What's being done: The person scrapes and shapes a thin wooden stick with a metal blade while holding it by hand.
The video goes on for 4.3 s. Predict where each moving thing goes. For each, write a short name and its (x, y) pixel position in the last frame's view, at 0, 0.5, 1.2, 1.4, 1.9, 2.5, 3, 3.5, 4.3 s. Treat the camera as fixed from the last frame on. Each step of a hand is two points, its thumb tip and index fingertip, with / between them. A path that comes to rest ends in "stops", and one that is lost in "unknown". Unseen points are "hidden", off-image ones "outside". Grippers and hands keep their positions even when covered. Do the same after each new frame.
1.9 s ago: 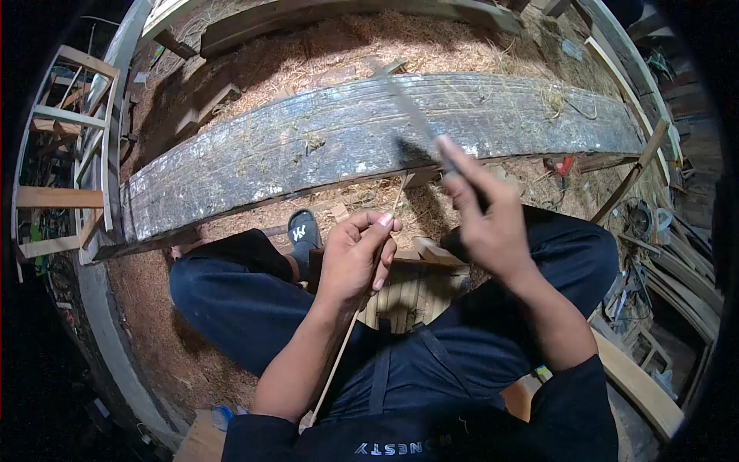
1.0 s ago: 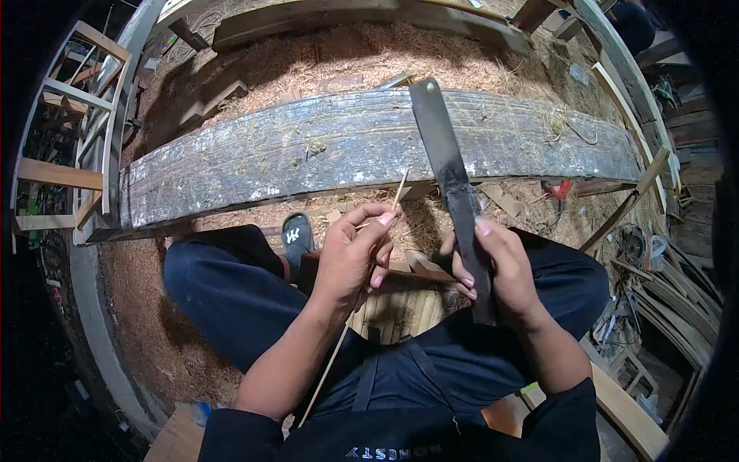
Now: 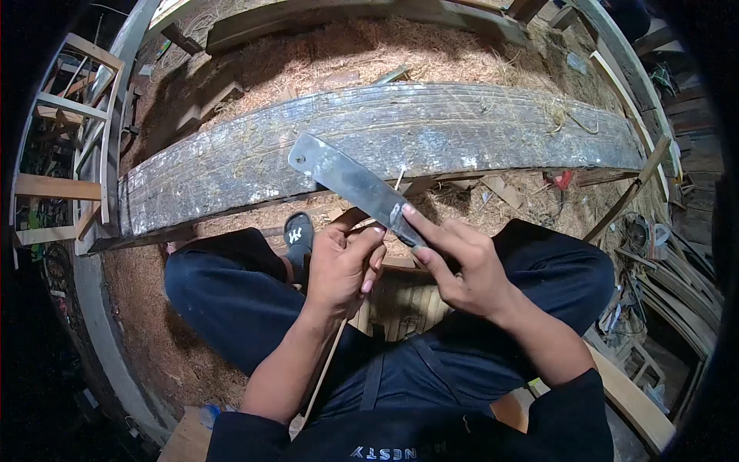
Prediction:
flat metal blade with dark handle: (379, 200) (376, 197) (384, 183) (374, 191) (386, 183) (371, 199) (379, 193) (373, 195) (387, 183)

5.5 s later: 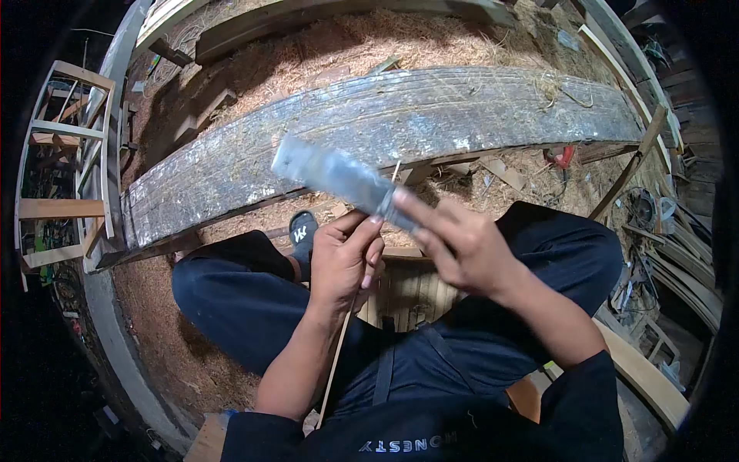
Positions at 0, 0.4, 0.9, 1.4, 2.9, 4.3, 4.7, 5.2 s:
flat metal blade with dark handle: (367, 191) (380, 171) (365, 189) (363, 194) (368, 187) (376, 181) (366, 192) (386, 167)
left hand: (376, 210)/(389, 208) (372, 212)/(386, 212) (375, 208)/(387, 206) (371, 205)/(383, 203) (373, 207)/(387, 203) (373, 210)/(387, 224) (371, 201)/(385, 224) (369, 205)/(382, 227)

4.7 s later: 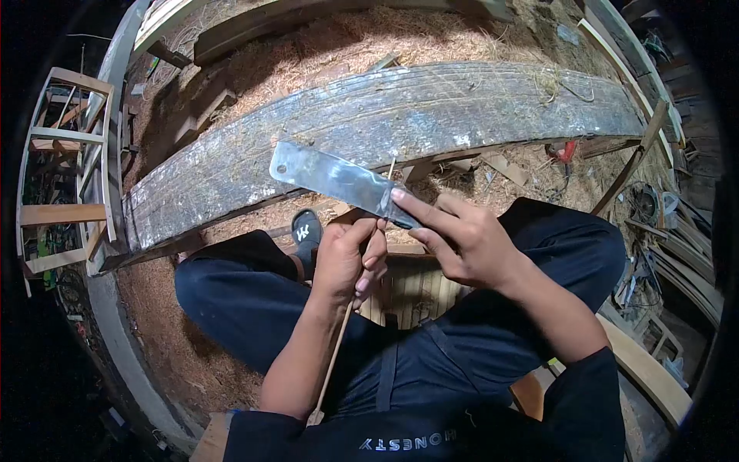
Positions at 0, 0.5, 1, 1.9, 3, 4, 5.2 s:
flat metal blade with dark handle: (366, 191) (386, 165) (470, 136) (390, 191) (372, 182) (369, 194) (368, 192)
left hand: (371, 200)/(385, 222) (369, 203)/(383, 226) (378, 202)/(386, 198) (366, 210)/(377, 198) (370, 211)/(385, 198) (365, 213)/(379, 207) (365, 214)/(380, 210)
right hand: (425, 225)/(404, 183) (429, 220)/(411, 179) (493, 159)/(471, 182) (439, 226)/(423, 199) (431, 228)/(394, 195) (428, 230)/(393, 202) (426, 235)/(387, 207)

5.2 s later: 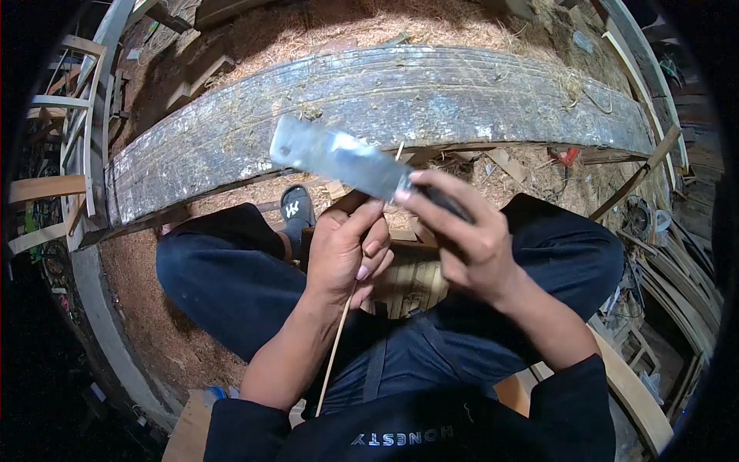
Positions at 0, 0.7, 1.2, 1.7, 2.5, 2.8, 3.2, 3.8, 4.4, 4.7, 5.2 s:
flat metal blade with dark handle: (381, 177) (382, 177) (392, 159) (393, 158) (383, 175) (393, 159) (394, 158) (491, 150) (430, 157) (422, 173) (417, 171)
thin wooden stick: (353, 285) (354, 286) (352, 290) (353, 288) (353, 287) (353, 288) (352, 290) (365, 288) (387, 285) (385, 280) (381, 274)
left hand: (374, 200)/(390, 197) (372, 193)/(391, 183) (376, 192)/(395, 190) (375, 191)/(394, 188) (371, 195)/(389, 210) (373, 190)/(395, 185) (373, 195)/(391, 191) (390, 190)/(414, 199) (408, 200)/(413, 174) (407, 202)/(406, 170) (410, 194)/(412, 173)
right hand: (438, 229)/(403, 196) (438, 228)/(405, 193) (440, 217)/(409, 182) (445, 216)/(413, 177) (439, 225)/(406, 192) (440, 215)/(413, 177) (438, 216)/(414, 177) (520, 157)/(485, 152) (473, 223)/(465, 179) (456, 228)/(452, 184) (453, 224)/(447, 180)

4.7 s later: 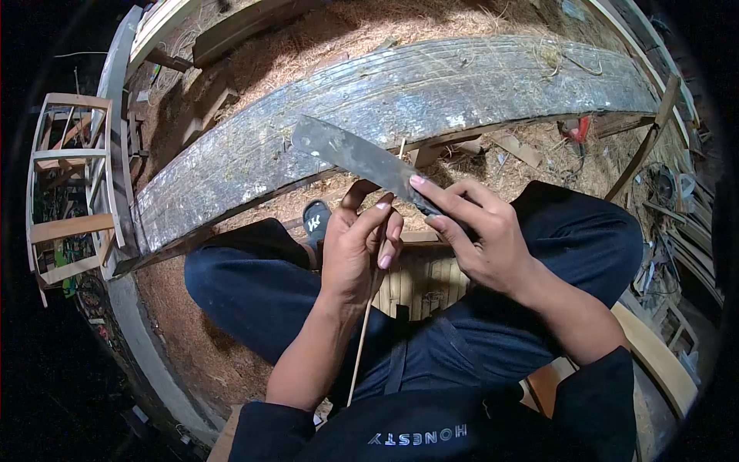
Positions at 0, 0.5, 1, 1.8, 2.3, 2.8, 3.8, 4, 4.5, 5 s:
flat metal blade with dark handle: (389, 173) (386, 172) (383, 187) (378, 182) (388, 174) (390, 174) (458, 93) (510, 61) (545, 22) (486, 3)
thin wooden stick: (373, 280) (368, 274) (370, 274) (367, 276) (370, 280) (371, 281) (358, 284) (342, 272) (262, 128) (236, 114)
left hand: (383, 203)/(383, 173) (386, 195)/(389, 175) (384, 195)/(389, 186) (383, 194)/(388, 191) (386, 201)/(391, 188) (395, 198)/(405, 203) (395, 193)/(399, 173) (380, 168)/(387, 144) (353, 93)/(363, 65) (338, 70)/(332, 56)
right hand: (436, 221)/(419, 179) (435, 218)/(413, 176) (430, 228)/(407, 189) (426, 216)/(405, 174) (431, 219)/(411, 179) (431, 221)/(409, 180) (479, 149)/(468, 115) (500, 107)/(473, 109) (498, 33)/(480, 63) (436, 14)/(433, 48)

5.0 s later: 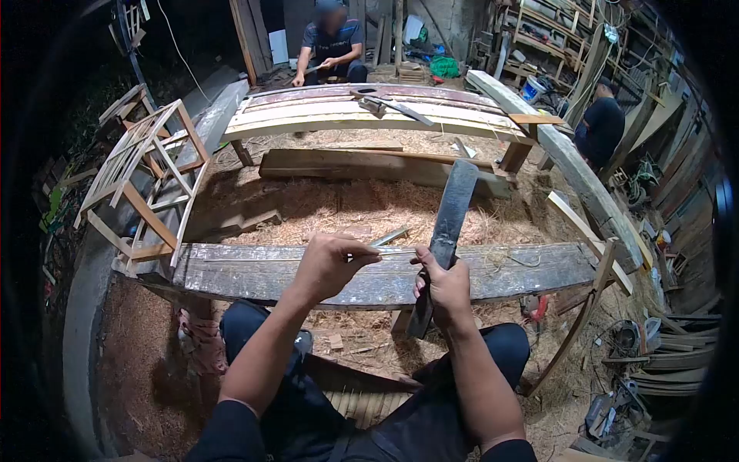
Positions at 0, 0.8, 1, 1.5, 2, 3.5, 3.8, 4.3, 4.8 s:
flat metal blade with dark handle: (445, 241) (420, 258) (418, 260) (419, 256) (418, 255) (415, 264) (413, 291) (415, 317) (400, 309)
thin wooden stick: (329, 258) (297, 266) (296, 265) (297, 260) (301, 260) (327, 319) (321, 349) (350, 381) (360, 379)
left hand: (377, 260)/(376, 253) (370, 262)/(360, 259) (366, 263)/(357, 259) (362, 262)/(354, 259) (365, 264)/(356, 260) (351, 304)/(364, 289) (360, 319)/(372, 303) (389, 323)/(392, 310) (395, 325)/(396, 316)
right hand: (421, 246)/(417, 260) (407, 255)/(399, 259) (404, 255)/(398, 259) (402, 254)/(397, 261) (400, 257)/(397, 264) (424, 268)/(409, 278) (419, 302)/(415, 290) (422, 331)/(419, 315) (409, 328)/(412, 318)

